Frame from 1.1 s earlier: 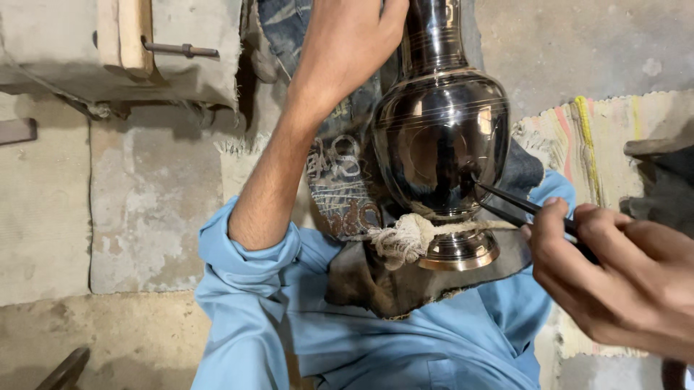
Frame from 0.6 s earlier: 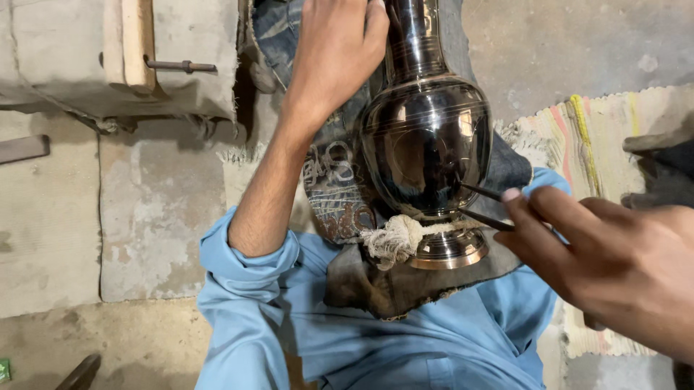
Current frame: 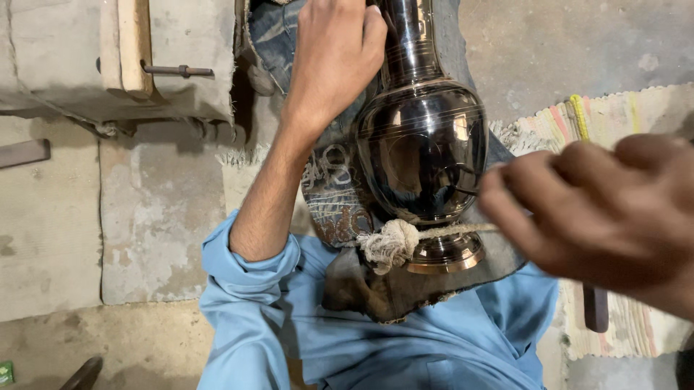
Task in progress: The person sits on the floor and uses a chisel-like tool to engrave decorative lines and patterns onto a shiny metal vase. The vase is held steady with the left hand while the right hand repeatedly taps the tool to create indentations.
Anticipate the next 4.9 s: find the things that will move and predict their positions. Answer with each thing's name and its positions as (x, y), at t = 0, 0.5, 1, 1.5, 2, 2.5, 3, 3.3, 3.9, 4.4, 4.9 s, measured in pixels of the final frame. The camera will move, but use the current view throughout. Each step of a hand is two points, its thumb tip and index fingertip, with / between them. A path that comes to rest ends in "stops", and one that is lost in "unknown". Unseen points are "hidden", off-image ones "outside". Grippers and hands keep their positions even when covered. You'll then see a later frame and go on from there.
shiny dark metal vase: (420, 138) (408, 133) (394, 134) (396, 130) (409, 130) (425, 130) (432, 131) (433, 133) (434, 134) (439, 136) (441, 135)
black two-pronged metal divider tool: (475, 186) (563, 216) (559, 229) (559, 223) (527, 233) (510, 216) (525, 223) (532, 228) (533, 226) (517, 220) (516, 206)
left hand: (370, 10)/(366, 22) (377, 54)/(391, 42) (393, 60)/(370, 41) (399, 47)/(392, 50) (398, 170)/(360, 85) (457, 193)/(389, 115) (461, 197)/(393, 119) (462, 197)/(393, 122) (465, 202)/(396, 125) (477, 202)/(399, 129) (479, 200)/(405, 124)
right hand: (522, 188)/(517, 166) (565, 244)/(572, 184) (543, 249)/(544, 202) (558, 239)/(566, 203) (541, 264)/(545, 219) (534, 257)/(531, 214) (537, 257)/(544, 212) (537, 258)/(553, 214) (541, 255)/(554, 209) (540, 246)/(515, 211) (563, 258)/(516, 193)

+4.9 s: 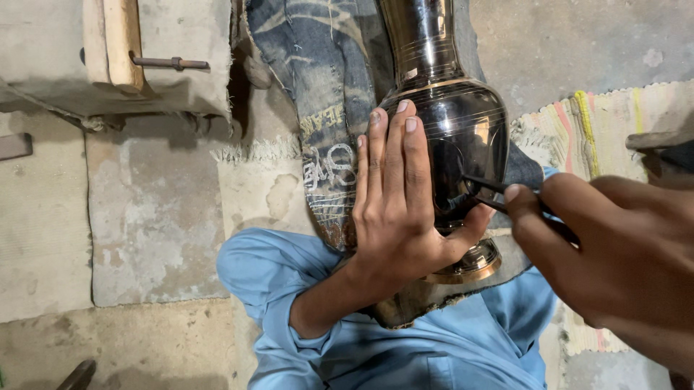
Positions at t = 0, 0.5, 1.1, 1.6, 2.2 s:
black two-pronged metal divider tool: (520, 204) (540, 210) (538, 217) stops
left hand: (486, 199)/(411, 119) (474, 199)/(412, 114) (476, 197)/(405, 115) (476, 197)/(402, 116) (488, 220)/(411, 118)
right hand: (568, 257)/(522, 190) (541, 233)/(558, 192) (538, 252)/(549, 204) (541, 254)/(555, 203) (541, 243)/(556, 199)

